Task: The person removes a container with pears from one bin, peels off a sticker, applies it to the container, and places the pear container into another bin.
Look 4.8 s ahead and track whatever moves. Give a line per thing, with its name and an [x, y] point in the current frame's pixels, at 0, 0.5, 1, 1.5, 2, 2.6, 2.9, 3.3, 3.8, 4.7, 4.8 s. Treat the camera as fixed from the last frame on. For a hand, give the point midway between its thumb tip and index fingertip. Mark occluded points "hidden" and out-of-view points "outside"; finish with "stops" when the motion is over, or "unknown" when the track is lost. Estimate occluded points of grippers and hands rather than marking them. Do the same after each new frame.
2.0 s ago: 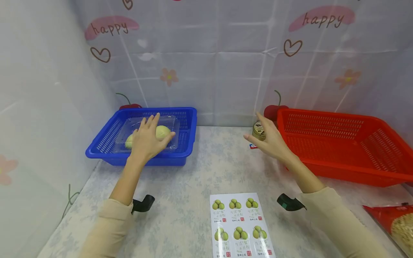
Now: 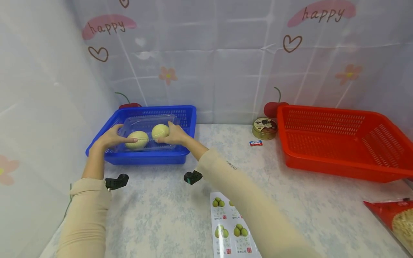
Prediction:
clear plastic container with two pears: [148, 132] [148, 132] [146, 132] [142, 124] [145, 115] [157, 110] [166, 109] [180, 109] [198, 112] [224, 118] [228, 120]
left hand: [131, 132] [131, 133] [127, 131] [120, 121] [120, 112] [132, 107] [141, 108] [154, 110] [171, 113] [196, 120] [199, 121]
right hand: [165, 130] [171, 130] [168, 129] [167, 122] [173, 114] [188, 108] [197, 107] [212, 108] [231, 112] [260, 116] [263, 117]

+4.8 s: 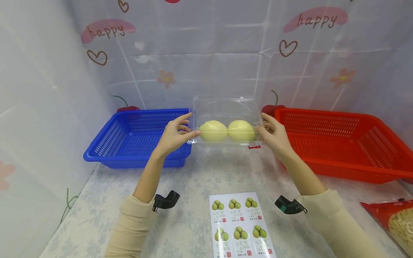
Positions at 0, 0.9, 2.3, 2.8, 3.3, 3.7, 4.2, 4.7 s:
clear plastic container with two pears: [226, 122] [235, 139] [231, 159] stops
left hand: [198, 123] [211, 141] [208, 161] [208, 161] [208, 160] [209, 163] [220, 178] [230, 198]
right hand: [261, 119] [269, 136] [263, 159] [262, 158] [261, 157] [262, 159] [266, 172] [251, 196]

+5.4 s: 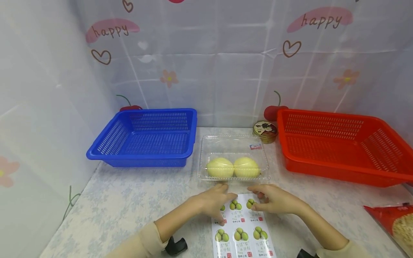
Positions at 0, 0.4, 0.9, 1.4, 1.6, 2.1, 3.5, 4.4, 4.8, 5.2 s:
pear label sticker: [254, 211] [254, 211] [254, 211] [254, 211] [254, 211] [254, 211] [250, 206] [246, 202] stops
left hand: [233, 211] [235, 210] [235, 210] [234, 209] [233, 210] [232, 210] [241, 199] [238, 191] stops
right hand: [250, 199] [249, 197] [248, 196] [249, 195] [249, 195] [247, 193] [249, 190] [243, 189] [245, 193] [248, 196]

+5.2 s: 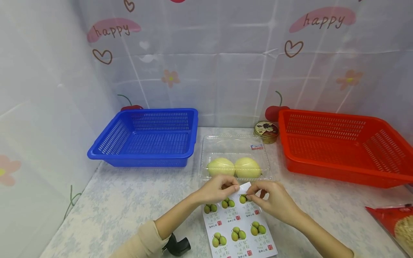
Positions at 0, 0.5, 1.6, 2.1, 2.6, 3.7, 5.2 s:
pear label sticker: [248, 204] [248, 203] [247, 205] [248, 203] [249, 194] [245, 179] [236, 150]
left hand: [241, 191] [240, 191] [239, 189] [238, 188] [243, 190] [240, 166] [234, 140]
right hand: [249, 197] [251, 197] [253, 202] [256, 203] [259, 190] [253, 172] [243, 142]

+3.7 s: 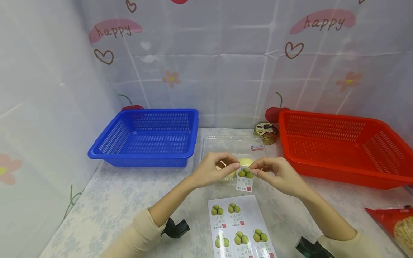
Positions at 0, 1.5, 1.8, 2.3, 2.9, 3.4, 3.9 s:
pear label sticker: [245, 179] [237, 151] [238, 148] [233, 146] stops
left hand: [240, 167] [234, 141] [234, 139] [231, 136] [231, 136] [232, 138] [231, 141]
right hand: [253, 173] [244, 143] [244, 141] [240, 138] [241, 137] [241, 139] [241, 141]

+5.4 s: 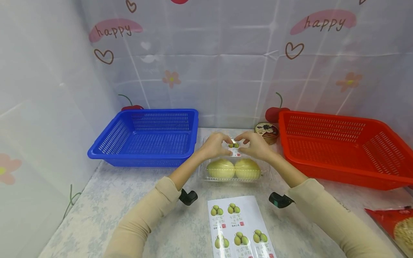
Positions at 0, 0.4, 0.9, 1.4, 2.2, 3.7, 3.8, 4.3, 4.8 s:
left hand: [234, 150] [234, 151] [232, 149] [228, 155] [218, 157] [212, 159] [212, 159] [212, 160] [211, 155]
right hand: [239, 145] [236, 147] [237, 148] [244, 154] [259, 151] [262, 154] [261, 154] [263, 153] [267, 147]

